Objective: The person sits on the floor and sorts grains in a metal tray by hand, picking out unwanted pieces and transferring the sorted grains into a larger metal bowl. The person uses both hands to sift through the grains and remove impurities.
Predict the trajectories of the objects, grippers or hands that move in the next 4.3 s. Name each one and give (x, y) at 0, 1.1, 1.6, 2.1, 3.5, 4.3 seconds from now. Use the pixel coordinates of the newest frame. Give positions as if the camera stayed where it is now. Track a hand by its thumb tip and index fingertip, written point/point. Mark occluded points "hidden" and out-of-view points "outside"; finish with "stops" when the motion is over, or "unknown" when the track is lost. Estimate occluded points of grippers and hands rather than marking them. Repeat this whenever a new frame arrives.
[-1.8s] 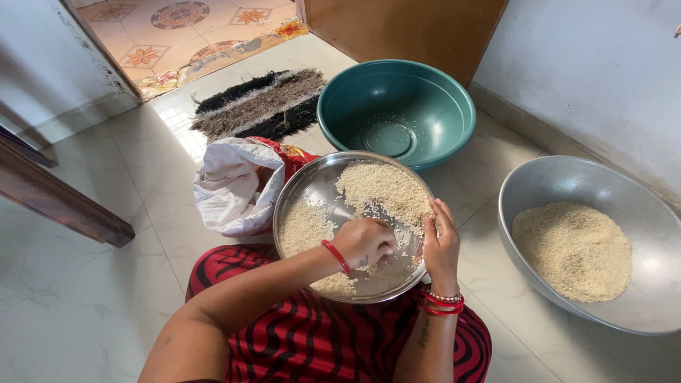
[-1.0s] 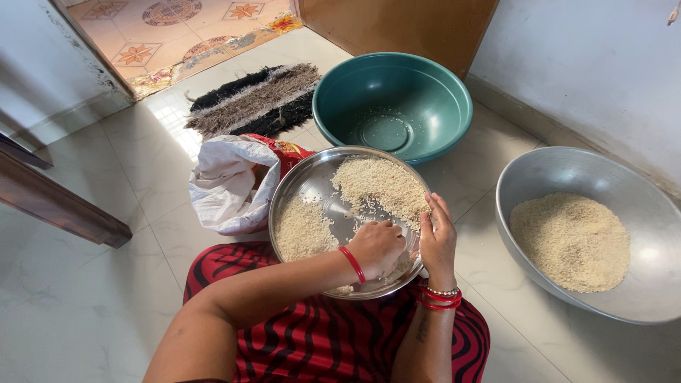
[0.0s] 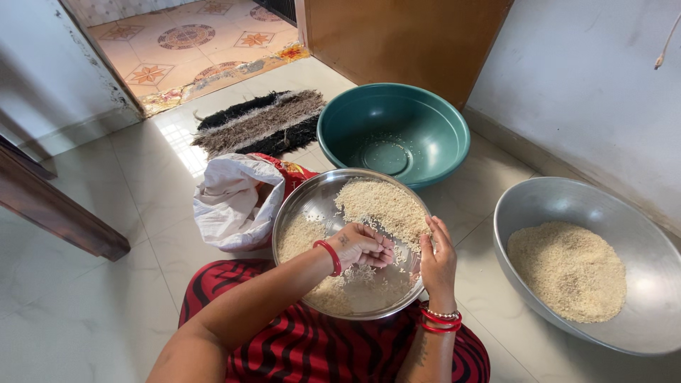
left hand: (383, 246)/(387, 244) (359, 269)/(368, 264) (392, 311)/(406, 279) (427, 293)/(432, 262) (381, 261)/(375, 258) (390, 243)/(387, 246)

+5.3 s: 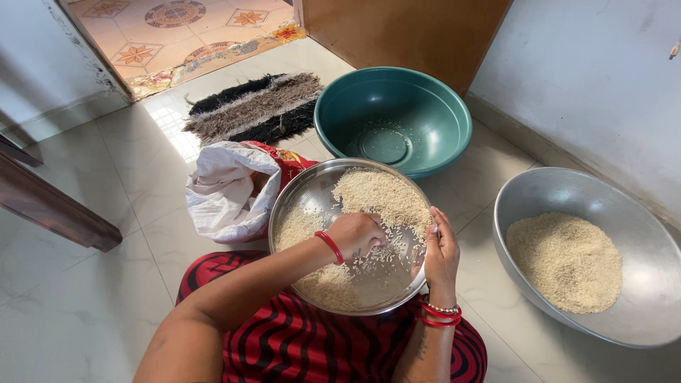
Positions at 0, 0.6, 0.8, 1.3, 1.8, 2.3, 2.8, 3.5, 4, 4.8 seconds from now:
left hand: (378, 242)/(381, 244) (374, 234)/(379, 241) (375, 237)/(380, 242) (380, 243)/(381, 243) (394, 159)/(394, 142) (361, 222)/(365, 227) (376, 251)/(380, 242) (408, 300)/(422, 259) (377, 289)/(360, 297) (397, 235)/(401, 237)

